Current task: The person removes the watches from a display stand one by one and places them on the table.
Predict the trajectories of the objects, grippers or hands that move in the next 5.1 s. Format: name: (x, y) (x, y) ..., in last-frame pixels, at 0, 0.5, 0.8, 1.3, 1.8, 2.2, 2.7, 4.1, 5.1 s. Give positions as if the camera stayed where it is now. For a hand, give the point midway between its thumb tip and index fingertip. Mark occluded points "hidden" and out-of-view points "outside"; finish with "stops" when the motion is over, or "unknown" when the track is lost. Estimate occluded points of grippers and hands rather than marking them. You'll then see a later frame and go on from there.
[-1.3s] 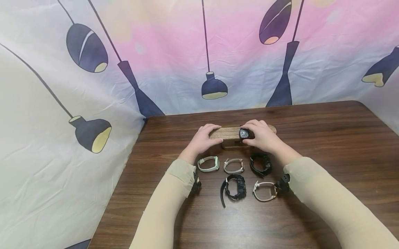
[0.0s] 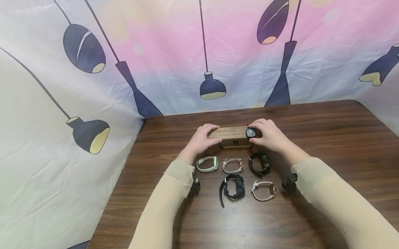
black wristwatch with a slim strap and dark dial: (251, 133) (257, 133) (259, 133) (264, 132) (268, 132) (269, 132) (270, 131) (276, 133) (277, 139)
right hand: (245, 134) (250, 133) (253, 133) (258, 133) (262, 133) (263, 132) (264, 132) (269, 133) (274, 137)

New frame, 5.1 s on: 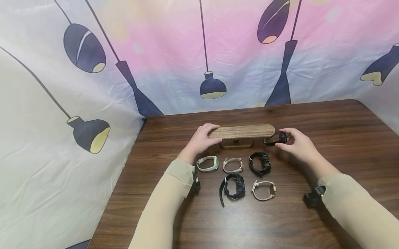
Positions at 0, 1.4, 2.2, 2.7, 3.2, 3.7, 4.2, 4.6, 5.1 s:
black wristwatch with a slim strap and dark dial: (277, 139) (261, 146) (241, 153) (229, 161) (219, 169) (214, 179) (209, 183) (209, 184) (206, 185)
right hand: (274, 137) (259, 145) (239, 152) (226, 160) (216, 168) (209, 177) (207, 180) (207, 182) (206, 185)

